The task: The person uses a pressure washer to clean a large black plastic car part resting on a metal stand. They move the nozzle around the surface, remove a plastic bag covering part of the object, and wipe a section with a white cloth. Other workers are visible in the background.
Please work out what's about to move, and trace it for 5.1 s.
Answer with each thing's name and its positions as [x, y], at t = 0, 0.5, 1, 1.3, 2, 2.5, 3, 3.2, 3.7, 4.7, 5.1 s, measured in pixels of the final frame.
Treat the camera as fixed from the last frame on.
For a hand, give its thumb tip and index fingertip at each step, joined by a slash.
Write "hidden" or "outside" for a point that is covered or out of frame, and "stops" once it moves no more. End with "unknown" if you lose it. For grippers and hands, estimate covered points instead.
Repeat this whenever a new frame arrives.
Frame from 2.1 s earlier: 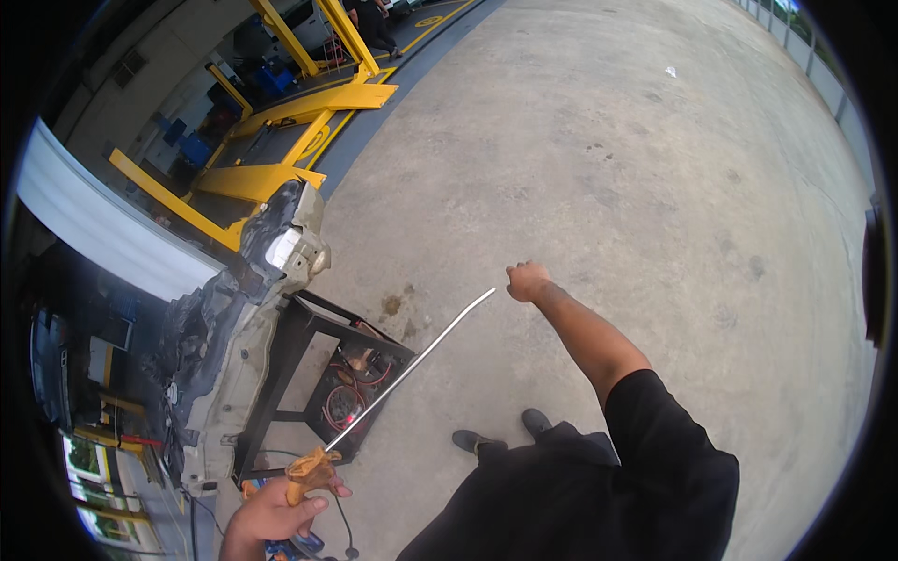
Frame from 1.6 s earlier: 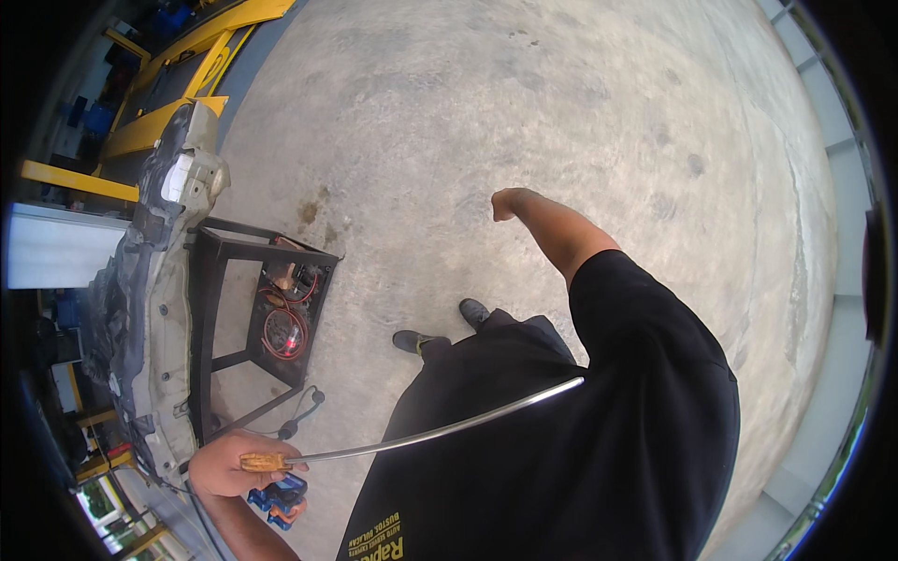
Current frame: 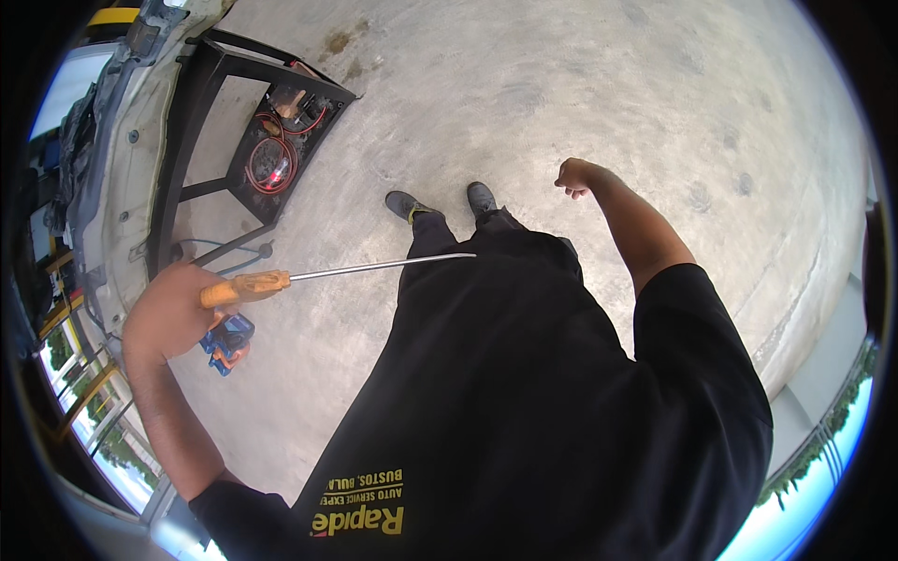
orange spray gun with long metal nozzle: [258, 285] [256, 267] [225, 293] [210, 276] [171, 351] [209, 348] [206, 332] [204, 341] [213, 312] [239, 284] [228, 273]
blue hose with black stoppers: [241, 262] [257, 232] [210, 270] [209, 330] [202, 414] [206, 402] [224, 390] [211, 392] [156, 397] [182, 366] [228, 334]
left hand: [214, 308]/[226, 299] [228, 286]/[239, 290] [203, 320]/[214, 313] [197, 319]/[212, 308] [173, 402]/[191, 388] [207, 388]/[209, 378] [200, 374]/[213, 362] [200, 380]/[221, 371] [201, 350]/[202, 346] [230, 325]/[225, 322] [252, 284]/[260, 275]
right hand: [557, 183]/[564, 187] [519, 229]/[522, 228] [540, 218]/[538, 215] [537, 172]/[536, 177] [516, 196]/[523, 198] [542, 181]/[547, 183] [536, 174]/[548, 181] [544, 167]/[556, 174] [544, 172]/[548, 180] [536, 163]/[544, 166] [437, 171]/[438, 166]

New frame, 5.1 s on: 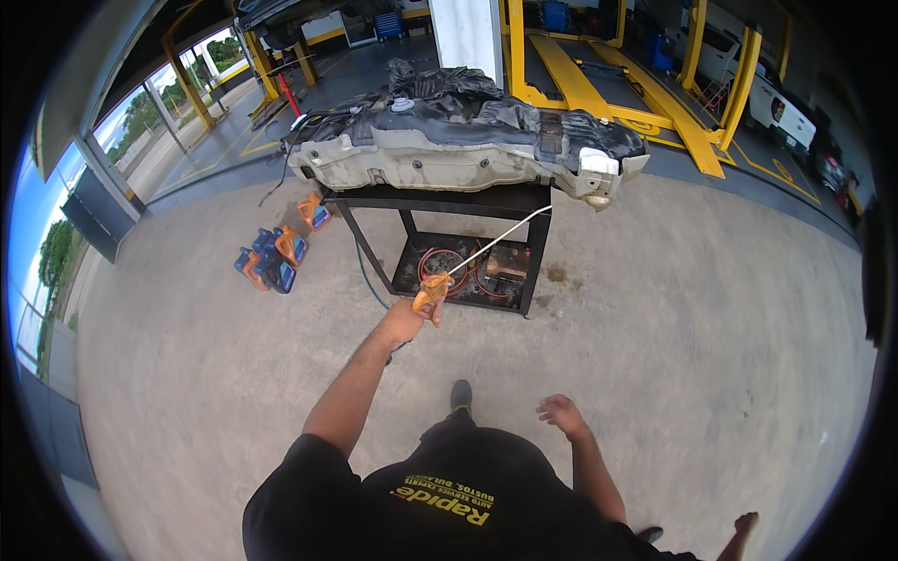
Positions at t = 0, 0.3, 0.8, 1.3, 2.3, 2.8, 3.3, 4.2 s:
orange spray gun with long metal nozzle: [434, 290] [525, 303] [550, 226] [511, 198] [514, 162] [529, 129] [522, 126] [510, 141]
blue hose with black stoppers: [379, 297] [408, 355] [469, 335] [449, 330] [439, 303] [455, 272] [457, 268] [456, 295]
left hand: [433, 313]/[439, 318] [509, 345]/[504, 321] [470, 345]/[465, 315] [454, 353]/[459, 339] [430, 329]/[427, 314] [444, 294]/[442, 279] [445, 284]/[443, 267] [441, 308]/[440, 291]
right hand: [544, 404]/[543, 403] [506, 316]/[512, 309] [551, 237]/[536, 237] [516, 206]/[500, 209] [522, 164]/[511, 175] [532, 130]/[525, 142] [523, 123]/[518, 137] [509, 141]/[510, 158]

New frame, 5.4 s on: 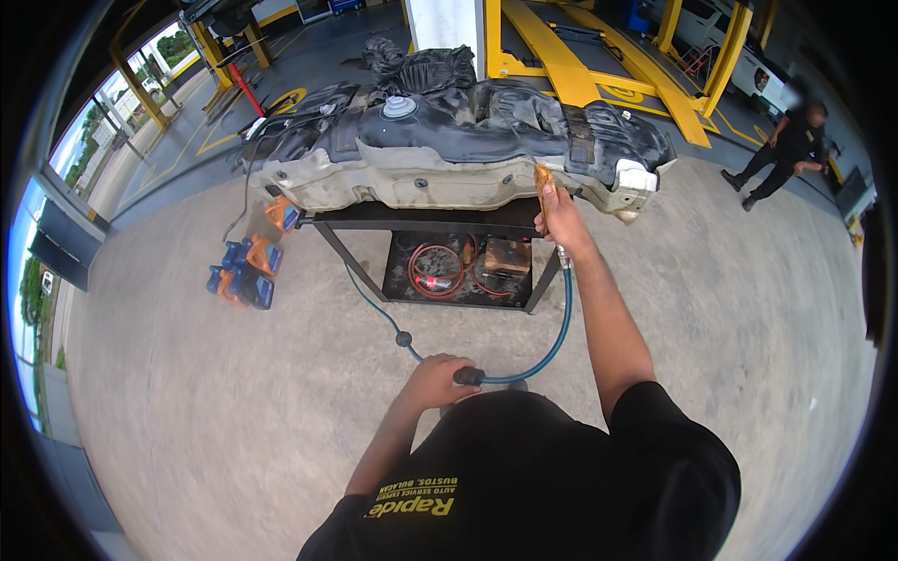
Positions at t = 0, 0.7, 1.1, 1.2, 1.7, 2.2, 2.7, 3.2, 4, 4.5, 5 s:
orange spray gun with long metal nozzle: [543, 180] [573, 243] [576, 262] [583, 263] [636, 263] [657, 251] [669, 228] [663, 205] [633, 173] [602, 165] [604, 162]
blue hose with black stoppers: [498, 380] [506, 390] [511, 392] [514, 393] [520, 394] [524, 385] [529, 373] [533, 363] [532, 336] [528, 340] [529, 347]
left hand: [477, 389]/[474, 368] [482, 387]/[483, 368] [489, 387]/[492, 367] [491, 388]/[494, 367] [496, 388]/[498, 369] [499, 383]/[502, 363] [504, 378]/[504, 356] [508, 373]/[508, 351] [505, 349]/[506, 322] [502, 350]/[503, 325] [503, 354]/[503, 331]
right hand: [549, 184]/[545, 199] [581, 254]/[569, 257] [587, 275]/[573, 278] [599, 272]/[584, 277] [644, 267]/[630, 276] [664, 252]/[649, 262] [669, 230]/[653, 238] [659, 205]/[643, 215] [641, 170]/[629, 181] [609, 163]/[596, 179] [602, 163]/[590, 178]

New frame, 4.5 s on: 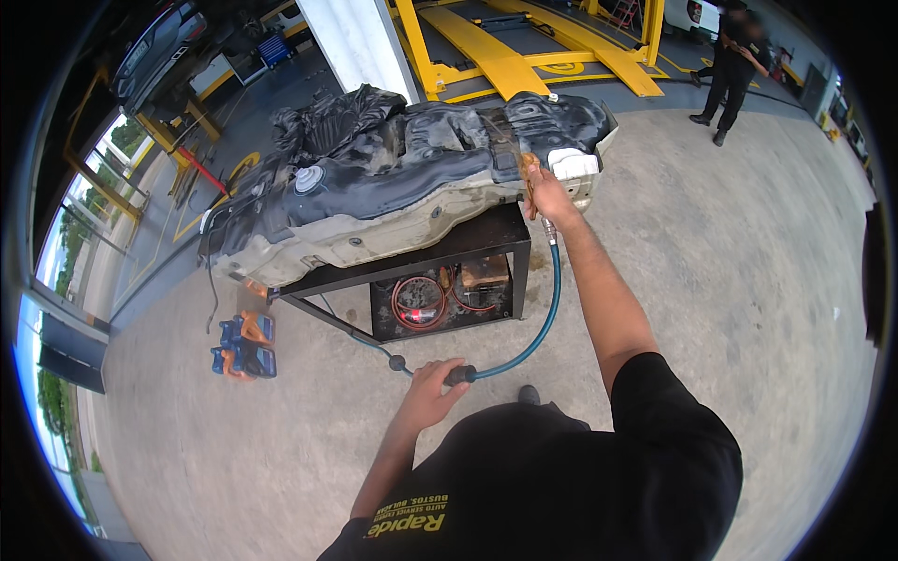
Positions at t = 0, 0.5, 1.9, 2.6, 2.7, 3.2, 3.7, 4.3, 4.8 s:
orange spray gun with long metal nozzle: [529, 165] [528, 163] [592, 170] [607, 240] [610, 239] [585, 254] [569, 251] [551, 271] [509, 319]
blue hose with black stoppers: [491, 372] [492, 379] [507, 379] [493, 409] [494, 410] [497, 419] [495, 419] [488, 429] [468, 466]
left hand: [467, 388]/[462, 363] [469, 391]/[465, 367] [479, 395]/[478, 366] [469, 408]/[468, 381] [469, 409]/[470, 383] [471, 415]/[474, 390] [471, 419]/[473, 392] [465, 427]/[466, 399] [450, 457]/[455, 435]
right hand: [535, 162]/[528, 181] [525, 165]/[520, 184] [593, 169]/[583, 184] [608, 246]/[604, 261] [608, 249]/[604, 265] [589, 262]/[593, 276] [567, 265]/[569, 278] [551, 284]/[553, 293] [522, 319]/[522, 330]

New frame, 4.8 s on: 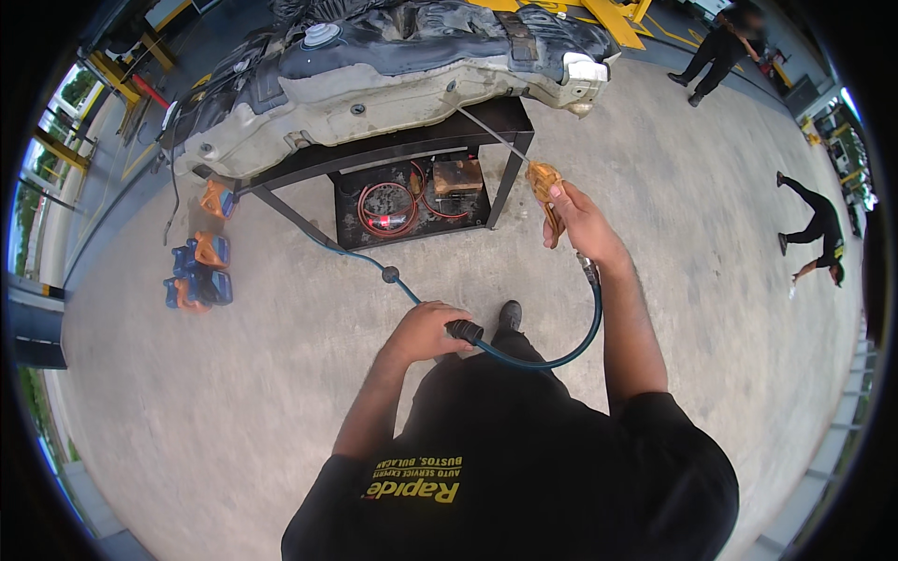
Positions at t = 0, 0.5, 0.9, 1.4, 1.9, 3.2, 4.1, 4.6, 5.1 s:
orange spray gun with long metal nozzle: [544, 181] [526, 191] [471, 229] [302, 261] [211, 235] [161, 224] [166, 138] [197, 104] [240, 99]
blue hose with black stoppers: [495, 352] [483, 404] [456, 451] [348, 459] [273, 431] [168, 339] [164, 322] [169, 299] [184, 300]
left hand: [467, 348]/[470, 321] [456, 403]/[451, 375] [431, 450]/[423, 426] [335, 461]/[324, 437] [272, 425]/[263, 405] [188, 334]/[194, 317] [175, 328]/[182, 312] [167, 310]/[174, 295] [175, 310]/[182, 295]
right hand: [562, 179]/[553, 196] [523, 204]/[518, 219] [463, 251]/[463, 263] [301, 264]/[319, 269] [207, 253]/[232, 252] [153, 231]/[170, 234] [157, 146]/[179, 153] [187, 108]/[210, 119] [228, 104]/[255, 120]

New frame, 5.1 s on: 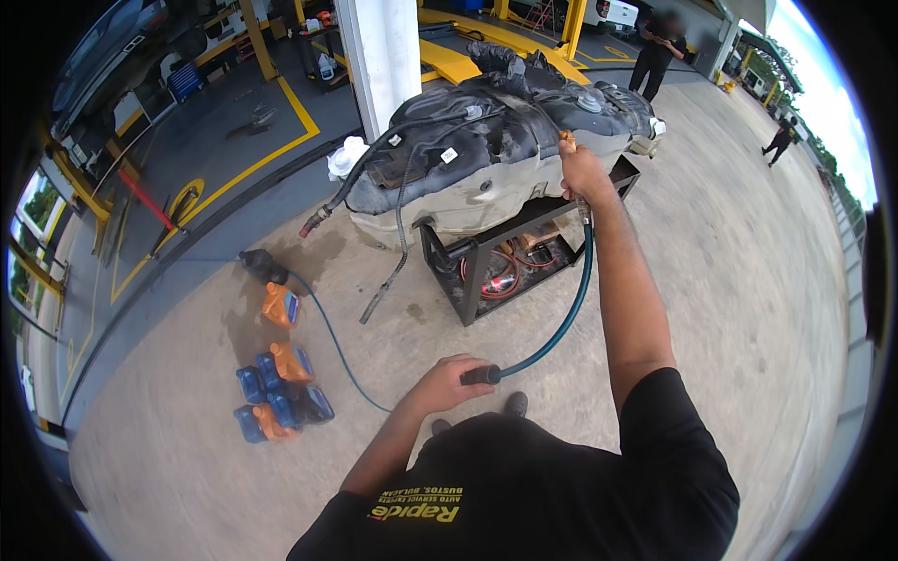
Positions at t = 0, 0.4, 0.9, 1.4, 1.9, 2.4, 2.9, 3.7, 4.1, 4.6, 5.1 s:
orange spray gun with long metal nozzle: [567, 142] [574, 141] [561, 136] [575, 137] [583, 135] [576, 134] [552, 125] [569, 126] [576, 130] [550, 130] [543, 126]
right hand: [568, 142]/[571, 164] [568, 143]/[569, 166] [564, 143]/[569, 160] [572, 144]/[579, 160] [580, 137]/[590, 148] [574, 136]/[582, 151] [549, 126]/[556, 159] [567, 128]/[577, 147] [572, 131]/[578, 151] [547, 132]/[556, 150] [537, 131]/[543, 155]

